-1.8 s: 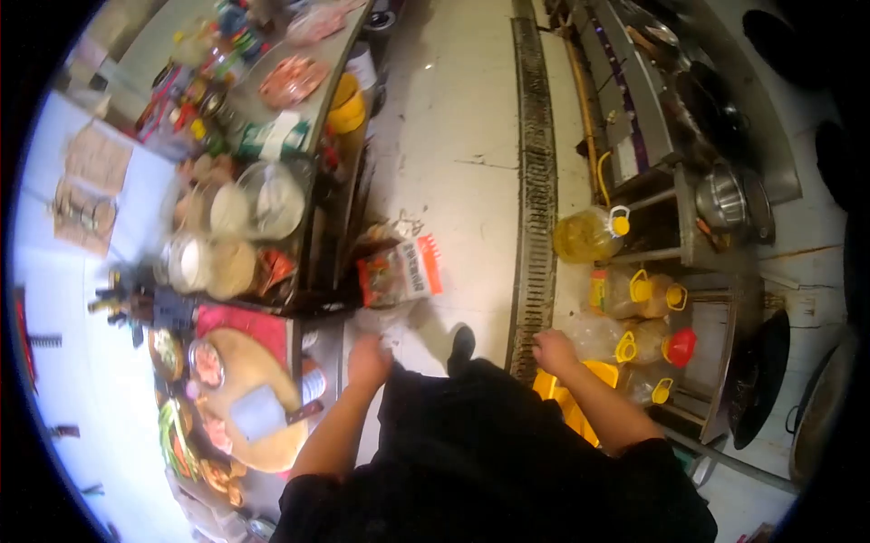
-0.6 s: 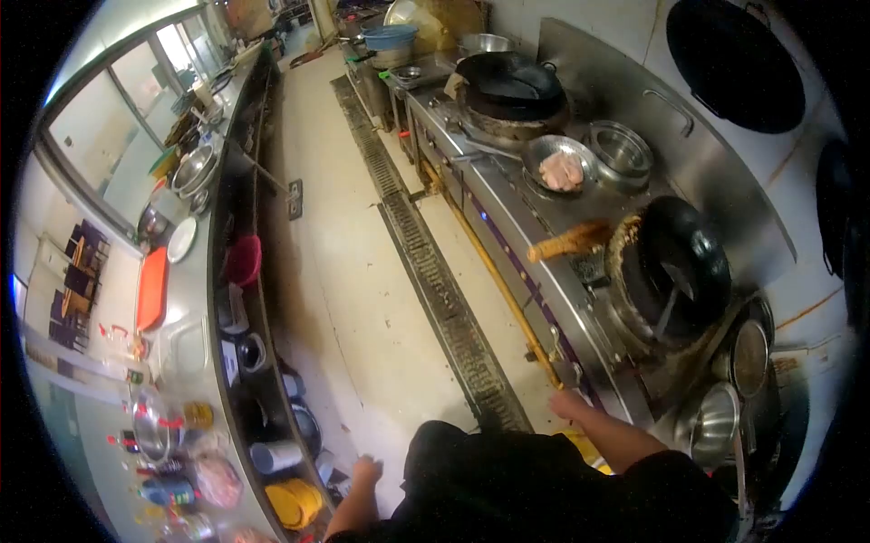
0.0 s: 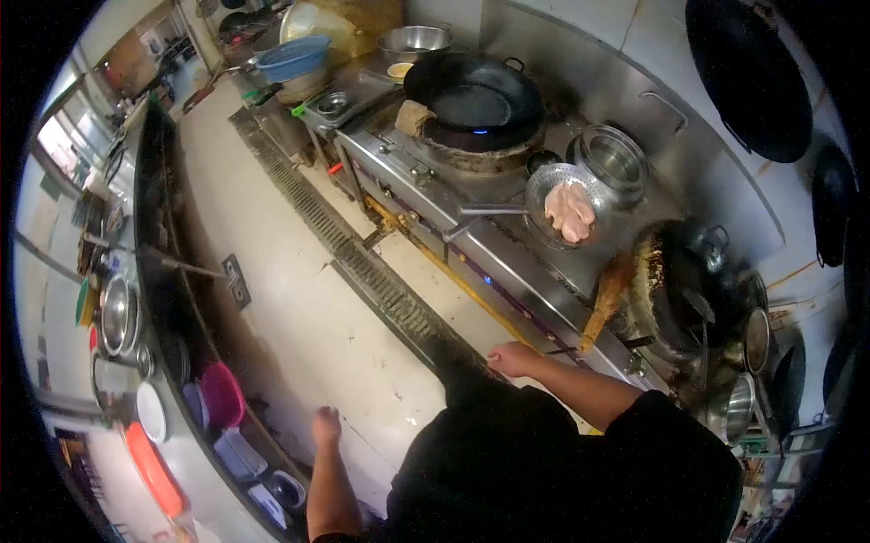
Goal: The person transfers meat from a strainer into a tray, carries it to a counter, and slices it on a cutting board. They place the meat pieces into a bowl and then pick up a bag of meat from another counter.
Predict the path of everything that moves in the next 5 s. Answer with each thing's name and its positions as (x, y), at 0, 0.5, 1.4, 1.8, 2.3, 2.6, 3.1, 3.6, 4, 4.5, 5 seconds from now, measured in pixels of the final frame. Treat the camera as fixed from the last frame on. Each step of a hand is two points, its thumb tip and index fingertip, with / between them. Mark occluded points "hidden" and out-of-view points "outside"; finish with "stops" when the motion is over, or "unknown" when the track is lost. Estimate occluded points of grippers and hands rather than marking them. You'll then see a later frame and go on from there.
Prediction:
perforated steel strainer: (563, 206) (564, 205) (561, 205) (568, 212) (579, 228) (586, 236) (577, 222) (563, 201) (556, 144) (385, 76) (361, 89)
pile of raw chicken breasts: (570, 210) (567, 209) (560, 206) (569, 214) (579, 231) (583, 238) (574, 224) (559, 202) (549, 138) (382, 70) (355, 87)
small steel bowl: (330, 103) (330, 103) (330, 103) (330, 103) (338, 95) (354, 57) (349, 67) stops
right hand: (489, 366)/(490, 357) (479, 201)/(474, 222) (495, 221)/(491, 229) (510, 228)/(506, 236) (516, 272)/(521, 275) (511, 295)/(519, 297) (512, 265)/(508, 272) (523, 226)/(519, 226) (473, 182)/(484, 188) (328, 92)/(339, 96) (323, 105)/(334, 105)

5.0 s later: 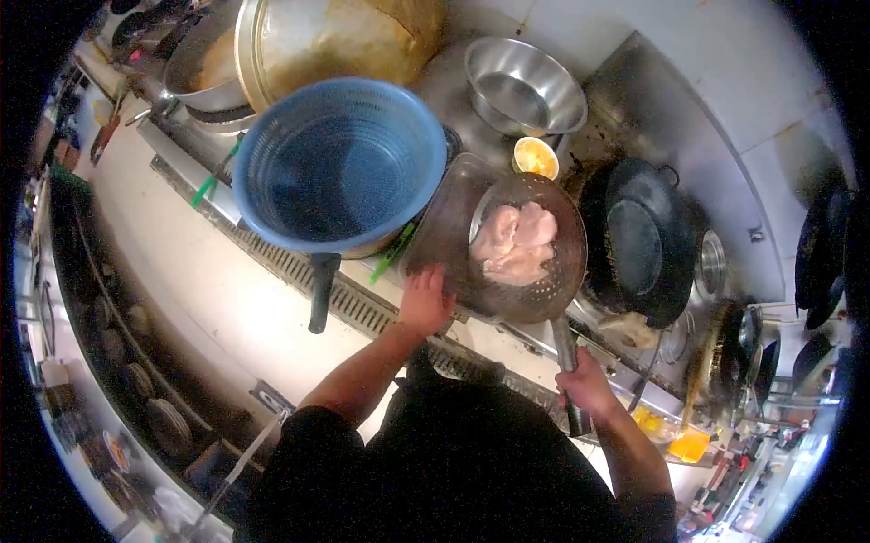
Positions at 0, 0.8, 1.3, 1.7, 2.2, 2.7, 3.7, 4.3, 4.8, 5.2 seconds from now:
perforated steel strainer: (527, 250) (645, 238) (710, 352) (690, 339) (690, 335) (690, 335) hidden hidden hidden hidden
pile of raw chicken breasts: (515, 243) (474, 237) (473, 242) (472, 239) (472, 239) (472, 239) (472, 239) hidden hidden hidden
left hand: (450, 296)/(439, 265) (470, 301)/(477, 275) (476, 315)/(476, 291) (505, 400)/(501, 394) (466, 426)/(455, 422) (406, 490)/(398, 489) (544, 532)/(543, 532) (641, 500)/(642, 497) (669, 476)/(670, 471) (682, 476)/(683, 470)
right hand: (558, 377)/(565, 362) (636, 381)/(631, 362) (683, 394)/(678, 397) (665, 386)/(662, 386) (609, 408)/(607, 398) (572, 402)/(573, 383) (565, 394)/(562, 391) (555, 495)/(550, 493) outside/(567, 542) outside

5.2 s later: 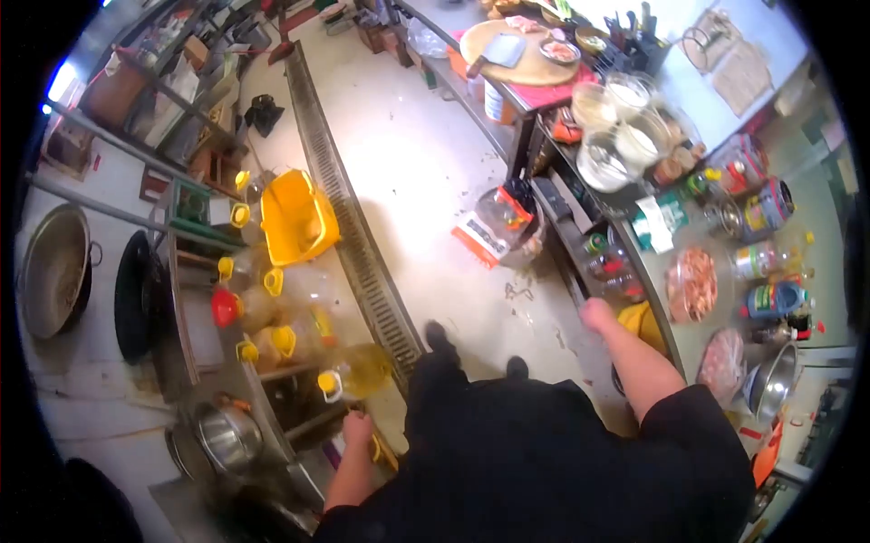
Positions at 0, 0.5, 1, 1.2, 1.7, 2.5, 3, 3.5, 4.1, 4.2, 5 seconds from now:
raw chicken piece: (525, 24) (525, 24) (525, 24) (525, 24) (527, 27) (517, 22) (497, 42) stops
left hand: (369, 415)/(362, 417) (289, 251)/(285, 253) (343, 100)/(339, 103) (392, 49)/(391, 49) (526, 21)/(529, 22) (518, 15)/(524, 22) (495, 34)/(501, 34) (488, 43)/(499, 44) stops
right hand: (581, 316)/(584, 315) (493, 232)/(501, 232) (469, 59)/(483, 53) (472, 63)/(490, 57) (471, 49)/(492, 54) (471, 54)/(485, 64) (480, 52)/(487, 65) (478, 34)/(479, 48) stops

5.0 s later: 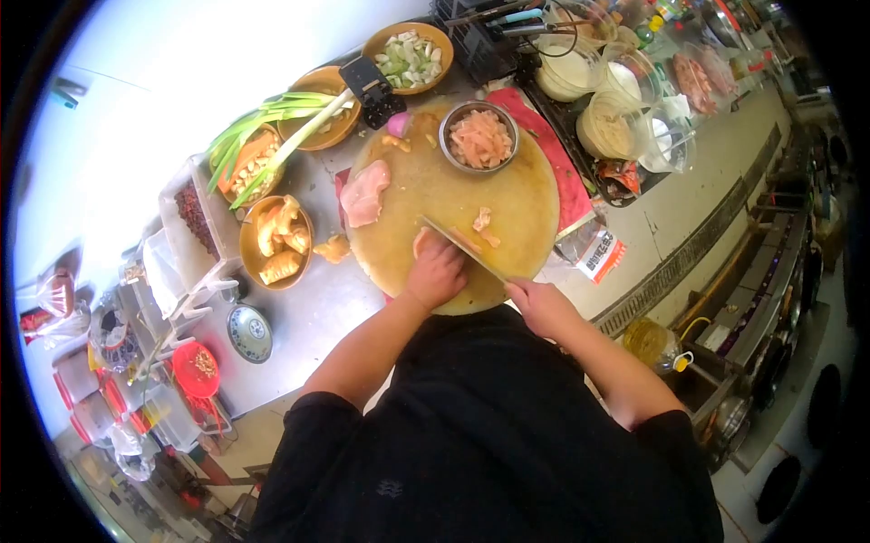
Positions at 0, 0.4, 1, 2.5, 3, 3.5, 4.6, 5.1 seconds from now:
cleaver with wooden handle: (461, 248) (486, 259) (455, 252) (481, 261) (475, 253) (470, 254) (484, 275) (465, 276)
raw chicken piece: (438, 244) (443, 247) (453, 243) (468, 230) stops
right hand: (512, 291)/(512, 289) (540, 309)/(537, 307) (503, 296)/(503, 293) (528, 298)/(532, 294) (523, 285)/(525, 284) (519, 288)/(520, 285) (541, 306)/(542, 303) (514, 304)/(518, 300)

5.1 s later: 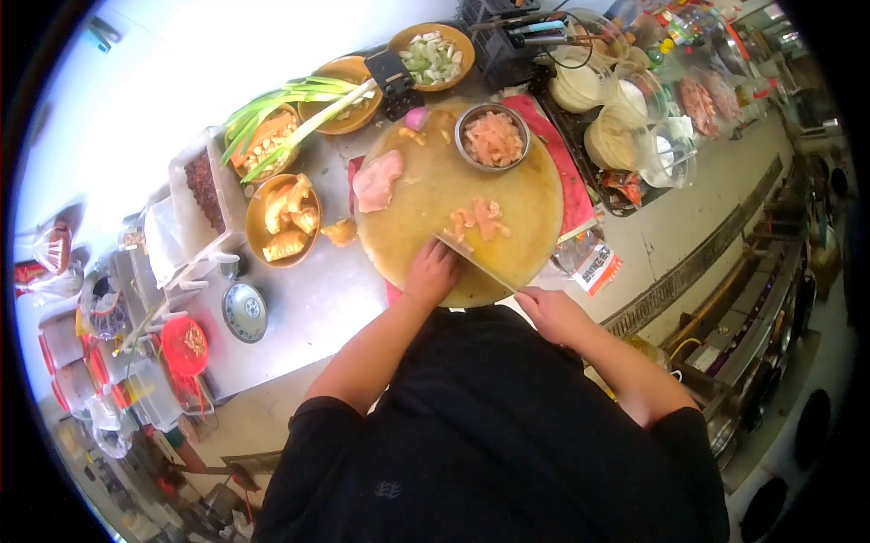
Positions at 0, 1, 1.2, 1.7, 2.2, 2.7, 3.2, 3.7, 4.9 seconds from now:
cleaver with wooden handle: (473, 262) (445, 251) (480, 271) (458, 268) (474, 269) (450, 269) (437, 270) (452, 282) (517, 244)
raw chicken piece: (472, 225) (468, 226) (468, 225) (464, 227) (464, 225) (462, 228) (457, 232) (457, 233) (494, 216)
left hand: (457, 264)/(458, 247) (451, 269)/(452, 253) (451, 268)/(452, 254) (448, 274)/(447, 260) (445, 278)/(445, 264) (439, 283)/(440, 268) (433, 286)/(436, 272) (427, 283)/(429, 276) (506, 220)/(492, 193)
right hand: (517, 296)/(519, 295) (496, 289)/(499, 289) (530, 304)/(531, 304) (506, 302)/(509, 302) (527, 307)/(527, 305) (499, 298)/(502, 297) (489, 302)/(494, 298) (508, 310)/(510, 310) (549, 266)/(556, 307)

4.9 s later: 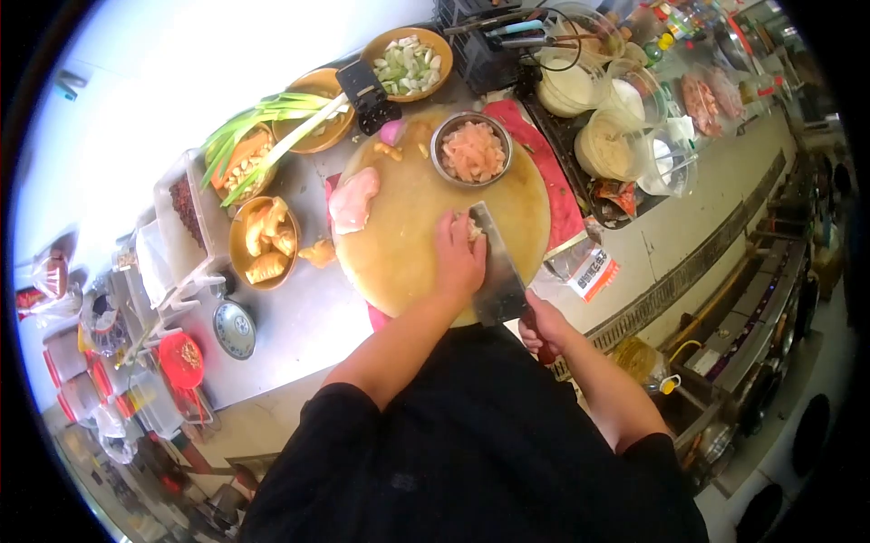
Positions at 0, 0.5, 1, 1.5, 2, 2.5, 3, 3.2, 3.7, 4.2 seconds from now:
cleaver with wooden handle: (498, 265) (548, 207) (544, 248) (510, 249) (510, 252) (500, 256) (466, 287) (456, 279) (419, 257) (481, 286)
raw chicken piece: (473, 235) (488, 146) (470, 149) stops
raw chicken piece: (353, 201) (353, 201) (353, 201) (361, 193) (431, 244) (430, 237) (429, 259) (428, 257) (422, 261) (369, 237)
left hand: (486, 239)/(470, 211) (491, 143)/(485, 117) (398, 174)/(375, 157) (370, 199)/(363, 188) (417, 245)/(417, 240) (429, 261)/(433, 243) (419, 297)/(427, 285) (419, 294)/(425, 283) (421, 295)/(431, 283) (374, 249)/(377, 234)
right hand: (531, 287)/(538, 331) (584, 249)/(573, 294) (581, 291)/(571, 326) (550, 294)/(544, 322) (547, 300)/(543, 328) (538, 306)/(537, 333) (519, 321)/(520, 314) (513, 317)/(516, 310) (474, 294)/(484, 292) (535, 325)/(538, 313)

